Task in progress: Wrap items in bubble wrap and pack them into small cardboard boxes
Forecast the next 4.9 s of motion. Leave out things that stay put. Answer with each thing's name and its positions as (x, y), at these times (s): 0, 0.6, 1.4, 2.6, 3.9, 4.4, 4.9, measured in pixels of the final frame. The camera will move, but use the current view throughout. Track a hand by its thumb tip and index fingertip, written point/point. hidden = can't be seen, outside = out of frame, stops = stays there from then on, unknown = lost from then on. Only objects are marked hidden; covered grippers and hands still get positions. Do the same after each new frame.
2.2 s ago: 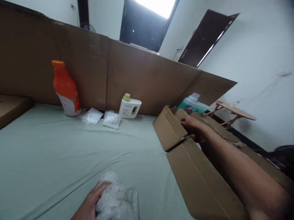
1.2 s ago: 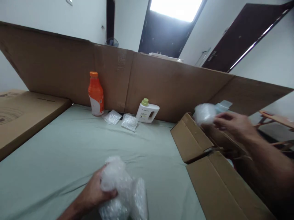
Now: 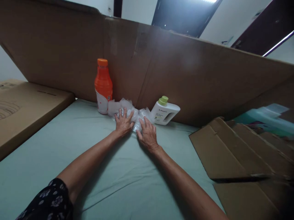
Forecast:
small cardboard box with red and white packet: (248, 202) (248, 202) outside (145, 147) (140, 154) stops
small crumpled bubble wrap piece: (143, 118) (148, 123) (142, 127) hidden hidden hidden hidden
long bubble wrap strip: hidden hidden hidden hidden (104, 207) (132, 219) outside
left hand: (133, 122)/(132, 111) (130, 132)/(134, 121) outside/(111, 193) (115, 165)/(116, 143) outside/(92, 212) outside outside
right hand: (137, 129)/(139, 118) (138, 144)/(138, 132) outside (150, 170)/(155, 159) (155, 212)/(156, 185) outside outside

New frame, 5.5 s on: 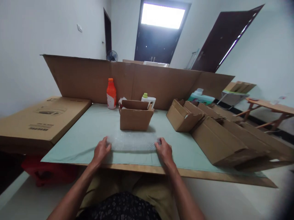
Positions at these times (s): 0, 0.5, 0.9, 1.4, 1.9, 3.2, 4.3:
small cardboard box with red and white packet: (136, 116) (138, 115) (139, 113) (138, 110) stops
long bubble wrap strip: (133, 142) (136, 145) (136, 145) (136, 145) (135, 147) (136, 154) (134, 141)
left hand: (111, 145)/(109, 138) (126, 126)/(125, 117) (126, 125)/(125, 120) (127, 124)/(125, 114) (109, 148)/(108, 140) (121, 178)/(134, 165) (130, 152)/(131, 145)
right hand: (157, 143)/(158, 141) (144, 127)/(146, 121) (145, 126)/(147, 123) (147, 124)/(149, 119) (160, 148)/(158, 143) (143, 177)/(137, 177) (138, 154)/(134, 150)

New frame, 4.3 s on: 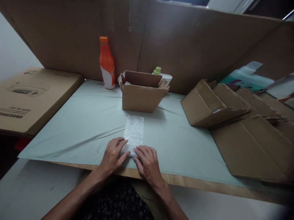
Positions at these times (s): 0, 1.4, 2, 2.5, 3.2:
long bubble wrap strip: (133, 137) (130, 140) (162, 120) (141, 93) hidden
left hand: (126, 152)/(128, 143) (131, 142)/(131, 137) (134, 93)/(137, 90) (134, 96)/(137, 97) unknown
right hand: (136, 156)/(132, 150) (135, 143)/(136, 136) (165, 118)/(163, 118) (147, 92)/(143, 95) (156, 99)/(158, 93)

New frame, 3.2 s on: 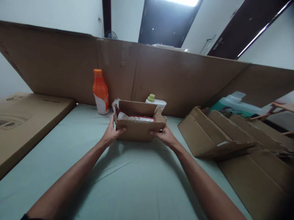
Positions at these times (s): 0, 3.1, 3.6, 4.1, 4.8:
small cardboard box with red and white packet: (139, 123) hidden (19, 87) hidden hidden
small cardboard box with red packets: (204, 134) (204, 134) (204, 134) (204, 134) (181, 148)
right hand: (151, 131)/(153, 121) (64, 150)/(61, 145) (65, 149)/(60, 145) (99, 180)/(100, 179) (206, 165)/(202, 164)

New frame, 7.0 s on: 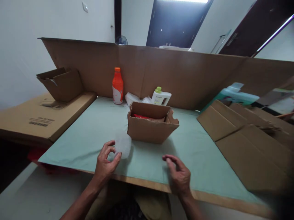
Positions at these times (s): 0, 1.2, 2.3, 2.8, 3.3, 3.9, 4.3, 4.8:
small cardboard box with red packets: (150, 124) (150, 124) (151, 122) (151, 117) (151, 114) stops
narrow bubble wrap strip: (121, 147) (156, 153) (154, 158) (154, 158) (151, 157) (153, 160) (146, 171) (141, 159)
left hand: (119, 151)/(116, 154) (135, 150)/(135, 146) (134, 134)/(133, 125) (134, 125)/(132, 116) (137, 169)/(142, 157) (128, 148)/(133, 149) (122, 151)/(131, 144) (130, 156)/(137, 154)
right hand: (167, 158)/(164, 155) (175, 148)/(167, 148) (162, 135)/(163, 132) (161, 128)/(164, 123) (155, 166)/(152, 156) (170, 169)/(171, 173) (166, 200)/(160, 180) (154, 180)/(146, 174)

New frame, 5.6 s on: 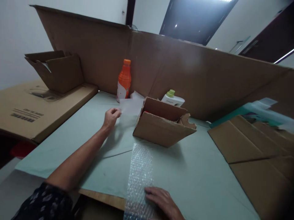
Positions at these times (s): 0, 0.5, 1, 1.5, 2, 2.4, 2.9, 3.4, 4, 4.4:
narrow bubble wrap strip: (141, 180) (141, 180) (140, 195) (158, 194) (195, 178) (192, 172) (203, 176) stops
square bubble wrap sheet: (130, 108) (114, 147) (117, 154) (123, 164) (128, 176) (136, 178) (132, 177) (148, 189) (153, 175) (148, 168)
left hand: (121, 111)/(121, 113) (114, 181)/(118, 176) (109, 185)/(116, 169) (112, 194)/(117, 176) (114, 198)/(118, 191) (117, 181)/(117, 186) (119, 171)/(118, 174) (109, 210)/(135, 196) (133, 170)/(130, 175) (131, 161)/(128, 155)
right hand: (149, 219)/(143, 196) (136, 181)/(135, 158) (146, 157)/(143, 148) (165, 166)/(163, 166) (154, 172)/(146, 166) (183, 166)/(181, 158) (155, 192)/(149, 183) outside/(167, 209) (169, 185)/(174, 197) (166, 175)/(168, 170)

